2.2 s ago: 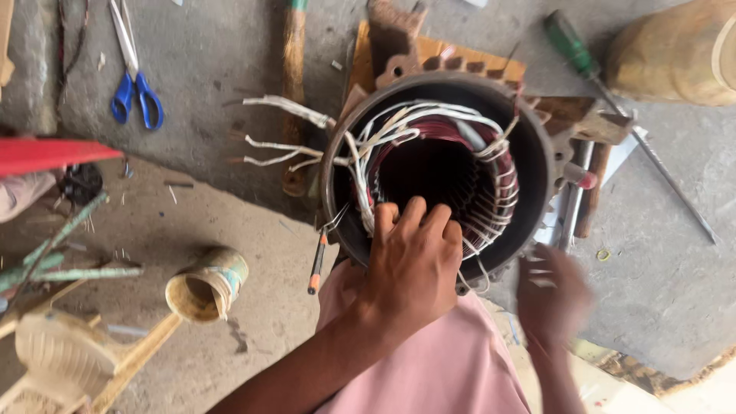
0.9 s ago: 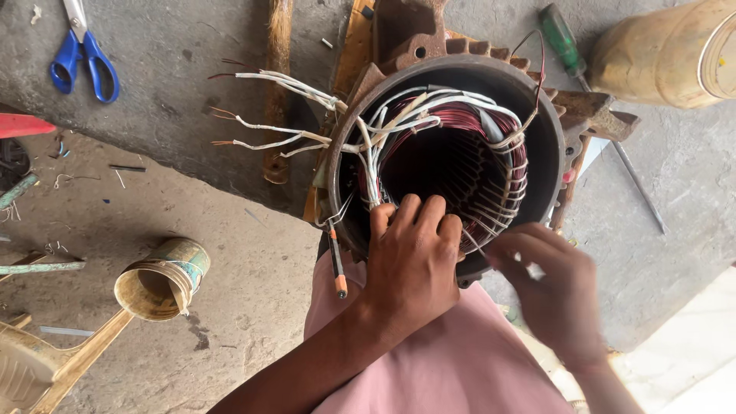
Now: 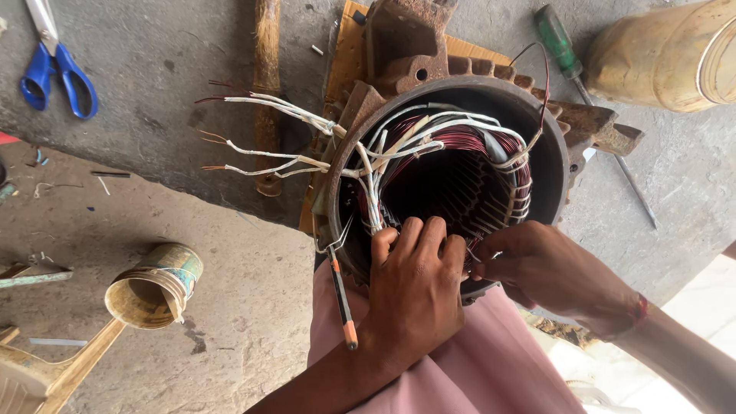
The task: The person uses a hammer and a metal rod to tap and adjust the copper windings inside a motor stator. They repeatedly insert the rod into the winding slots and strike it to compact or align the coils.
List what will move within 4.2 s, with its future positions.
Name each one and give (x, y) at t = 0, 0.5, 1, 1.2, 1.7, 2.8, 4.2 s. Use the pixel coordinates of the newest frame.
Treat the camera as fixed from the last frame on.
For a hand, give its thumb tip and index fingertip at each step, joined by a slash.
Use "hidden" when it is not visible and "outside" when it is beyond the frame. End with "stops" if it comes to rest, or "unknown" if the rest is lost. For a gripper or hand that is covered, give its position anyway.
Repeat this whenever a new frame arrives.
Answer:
white binding string: (473, 256) (467, 245) (465, 256) (465, 261) (464, 269) (488, 277) hidden
left hand: (454, 268)/(454, 263) (458, 270)/(463, 257) (455, 266)/(454, 264) (457, 268)/(452, 262) (458, 270)/(451, 257) (485, 308)/(484, 286) (473, 266)/(483, 261)
right hand: (478, 266)/(476, 273) (479, 249)/(478, 245) (472, 275)/(473, 297) (467, 283)/(487, 306) (466, 296)/(486, 312) (478, 325)/(480, 319) (478, 250)/(459, 228)

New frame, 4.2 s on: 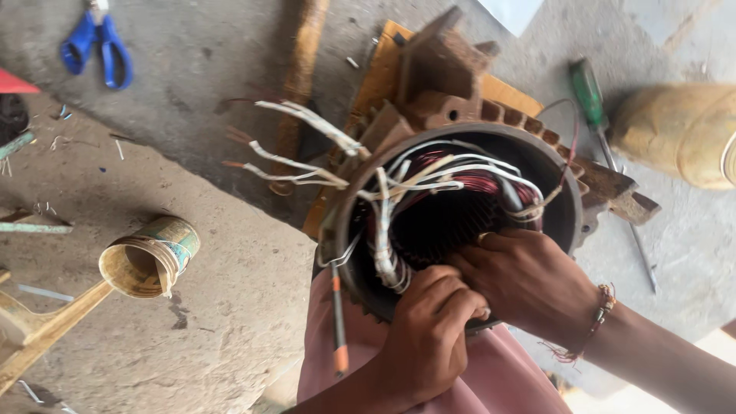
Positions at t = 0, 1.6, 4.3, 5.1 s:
left hand: (469, 311)/(480, 308) (454, 301)/(459, 313) (478, 208)/(490, 235) (529, 233)/(528, 225)
right hand: (476, 292)/(461, 265) (466, 262)/(462, 242) (434, 218)/(448, 212) (447, 243)/(457, 236)

